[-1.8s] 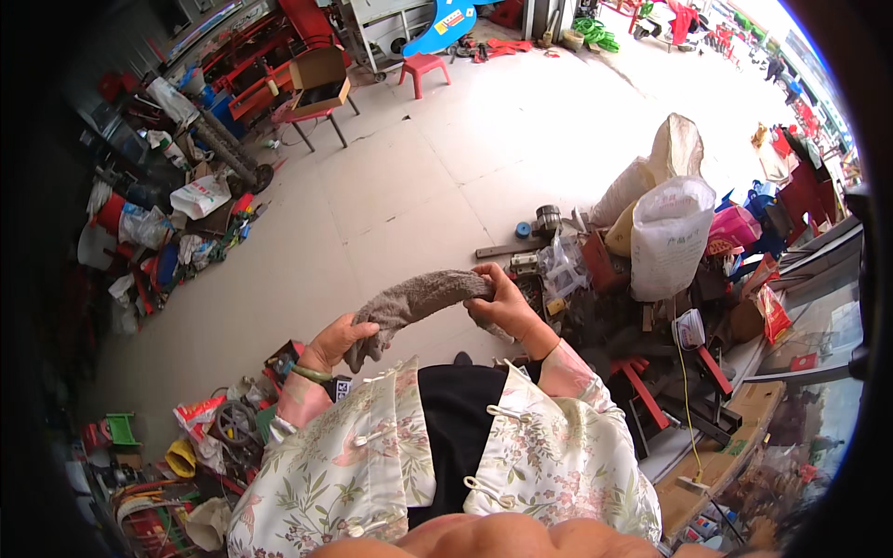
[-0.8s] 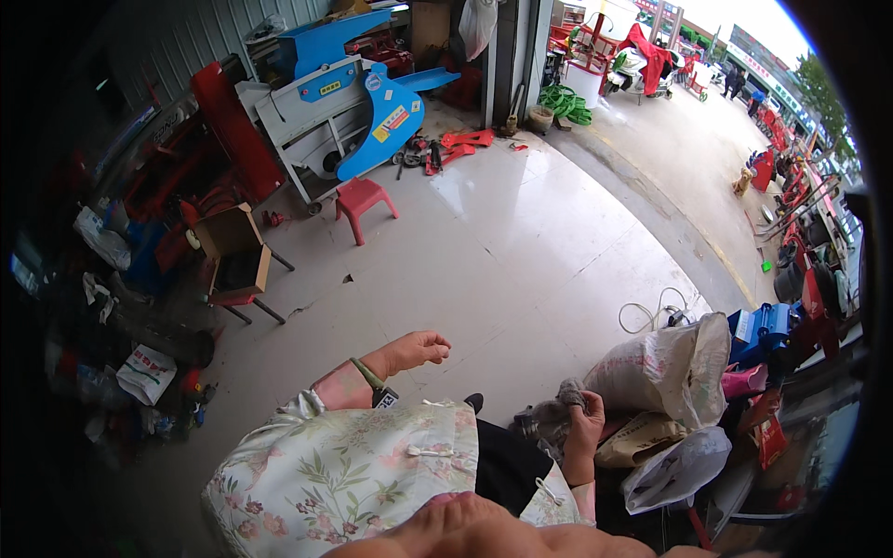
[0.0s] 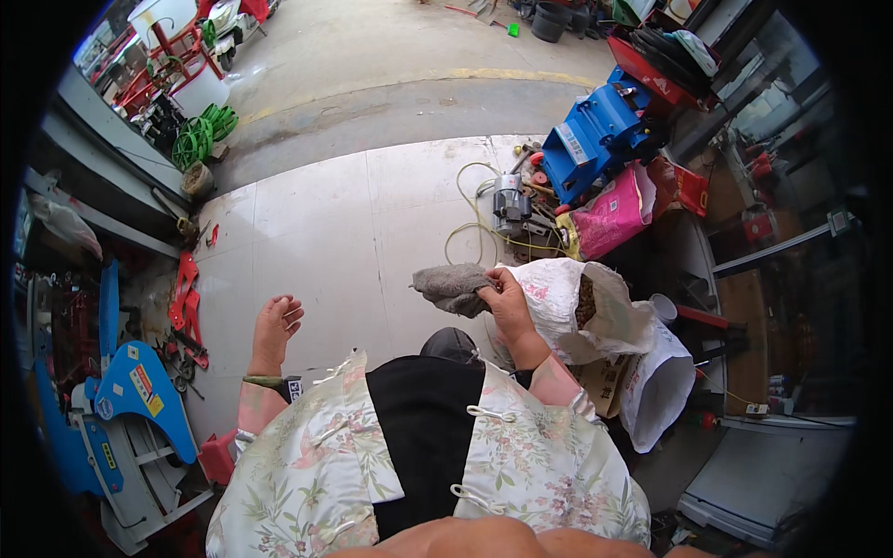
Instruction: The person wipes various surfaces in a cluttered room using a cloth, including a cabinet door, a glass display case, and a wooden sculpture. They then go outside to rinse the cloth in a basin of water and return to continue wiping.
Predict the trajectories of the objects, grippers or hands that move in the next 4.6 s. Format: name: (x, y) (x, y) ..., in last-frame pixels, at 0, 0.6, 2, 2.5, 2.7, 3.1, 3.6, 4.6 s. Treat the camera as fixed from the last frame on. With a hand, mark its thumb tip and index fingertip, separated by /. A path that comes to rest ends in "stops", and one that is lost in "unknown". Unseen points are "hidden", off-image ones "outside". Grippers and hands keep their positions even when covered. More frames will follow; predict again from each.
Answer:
gray cloth: (453, 287) (495, 179) (576, 73) (625, 90) (634, 88) (657, 92) (689, 114) (722, 134)
left hand: (283, 301)/(290, 299) (337, 120)/(341, 126) outside (594, 5)/(595, 8) (595, 6)/(595, 9) (635, 19)/(635, 21) (676, 43)/(676, 45) (705, 61)/(705, 63)
right hand: (479, 290)/(482, 277) (510, 108)/(513, 110) (607, 31)/(604, 30) (642, 43)/(644, 47) (653, 45)/(654, 50) (678, 58)/(681, 63) (709, 82)/(709, 84) (736, 110)/(736, 112)

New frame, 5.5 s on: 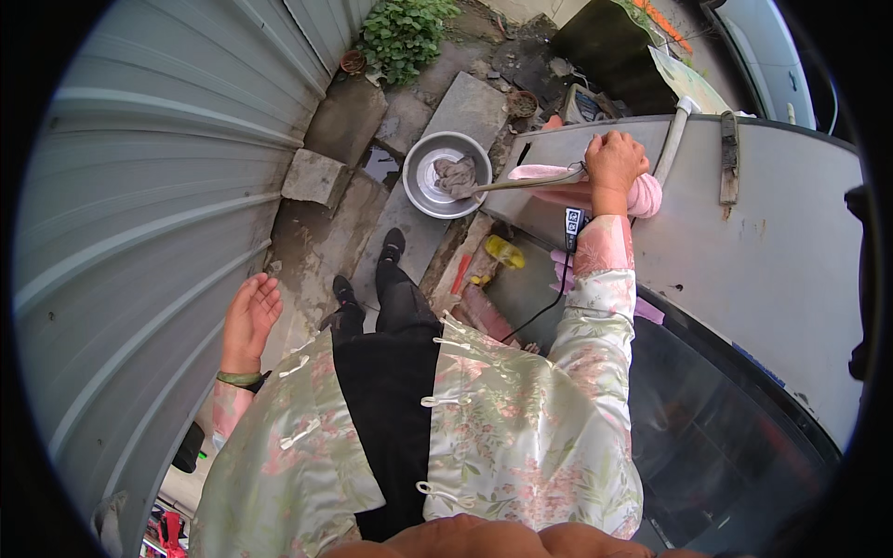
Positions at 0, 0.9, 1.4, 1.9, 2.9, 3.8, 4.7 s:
left hand: (253, 282)/(264, 278) (230, 333)/(240, 327) (130, 389)/(137, 369) unknown
right hand: (597, 140)/(601, 135) (526, 307)/(532, 300) (535, 320)/(539, 309) (552, 263)/(554, 247) (442, 203)/(436, 190) (460, 190)/(461, 180) (478, 184)/(486, 178)

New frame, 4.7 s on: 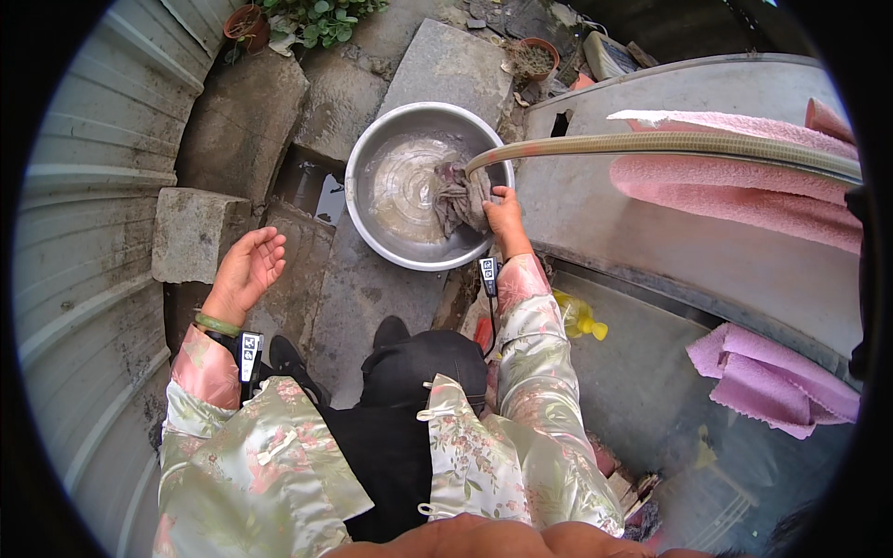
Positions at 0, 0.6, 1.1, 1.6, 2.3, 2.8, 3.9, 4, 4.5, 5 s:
gray cloth: (462, 197) (502, 173) (442, 172) (465, 190) (447, 188) (442, 190) (442, 190) (442, 190) (442, 190) (434, 188)
left hand: (261, 230)/(272, 231) (257, 226)/(267, 226) (244, 235)/(255, 234) (256, 229)/(266, 229) (246, 237)/(256, 237) (300, 205)/(309, 207) (254, 214)/(261, 213) (256, 213)/(263, 212) (258, 222)/(265, 222) (244, 245)/(252, 245)
right hand: (483, 198)/(495, 187) (558, 158)/(569, 139) (480, 188)/(487, 176) (502, 179)/(512, 170) (463, 221)/(459, 214) (607, 197)/(613, 190) unknown

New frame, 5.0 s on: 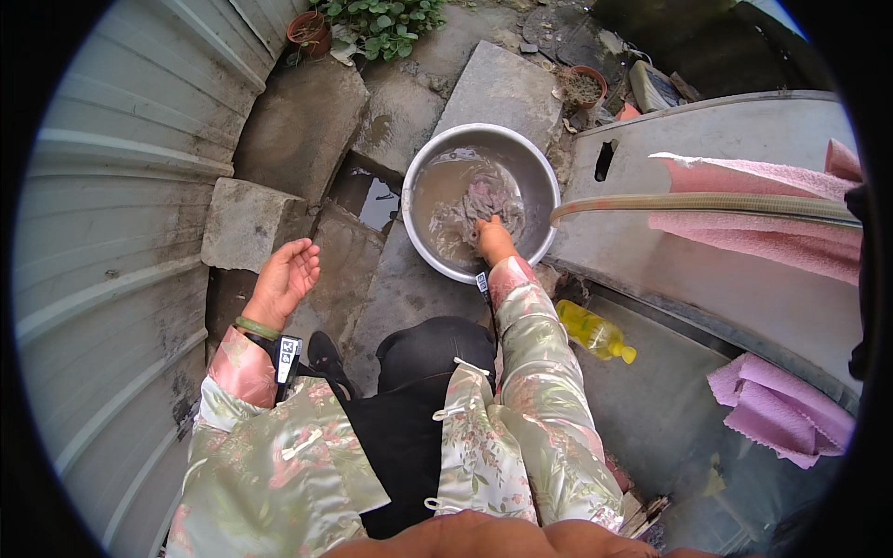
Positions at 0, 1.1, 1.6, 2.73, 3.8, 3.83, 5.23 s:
gray cloth: (483, 206) (394, 192) (368, 174) hidden (172, 9) (165, 20) (175, 286)
round metal basin: (480, 202) (480, 202) (480, 202) (480, 202) (480, 202) (480, 202) (443, 119)
left hand: (300, 241)/(308, 241) (366, 183)/(396, 177) (389, 214)/(386, 171) unknown
right hand: (484, 236)/(478, 223) (411, 158)/(413, 155) (347, 162)/(376, 104) unknown

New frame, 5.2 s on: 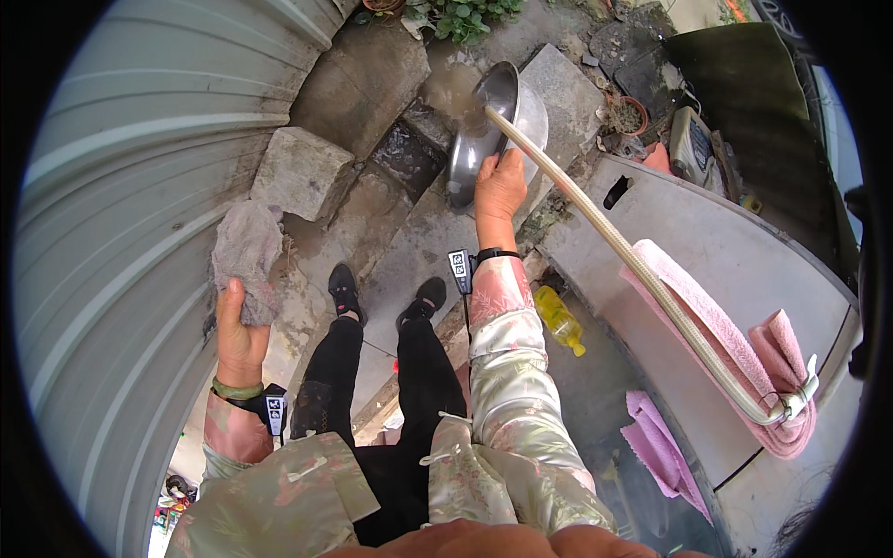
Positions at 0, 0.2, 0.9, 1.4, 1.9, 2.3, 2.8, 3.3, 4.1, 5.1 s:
gray cloth: (247, 257) (252, 256) (286, 251) (283, 353) (176, 509) (169, 545) outside outside outside (220, 557)
round metal basin: (495, 134) (515, 147) (530, 223) stops
white tap handle: (809, 377) (809, 377) (809, 377) (809, 377) (783, 303) (788, 291) (801, 299) (810, 461) (810, 461) hidden
left hand: (228, 280)/(242, 253) (233, 277)/(247, 253) (259, 272)/(273, 255) (247, 392)/(264, 324) (159, 537)/(151, 467) outside/(138, 514) unknown
right hand: (494, 156)/(503, 157) (506, 179)/(514, 177) (522, 265)/(524, 263) (739, 379)/(763, 388) (775, 282)/(772, 265) (785, 254)/(787, 244) (793, 260)/(807, 244) unknown

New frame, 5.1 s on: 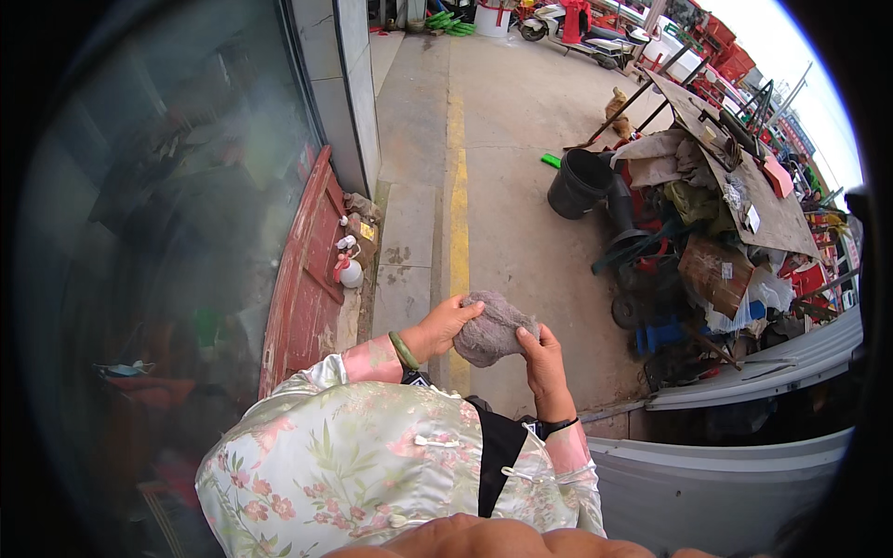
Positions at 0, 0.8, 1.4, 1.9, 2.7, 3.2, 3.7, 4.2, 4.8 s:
gray cloth: (491, 329) (441, 145) (465, 66) (431, 38) (392, 17) (365, 6) outside (305, 2) (264, 17)
left hand: (484, 302)/(486, 299) (447, 122)/(441, 120) (457, 60)/(461, 54) (426, 41)/(427, 43) (393, 15)/(392, 16) (367, 9)/(365, 10) (335, 1)/(334, 1) (287, 23)/(288, 25) (244, 33)/(245, 34)
right hand: (523, 334)/(521, 327) (441, 150)/(435, 158) (471, 70)/(461, 71) (430, 47)/(425, 39) (391, 22)/(384, 16) (364, 8)/(356, 5) outside outside/(302, 2) (260, 16)/(262, 15)

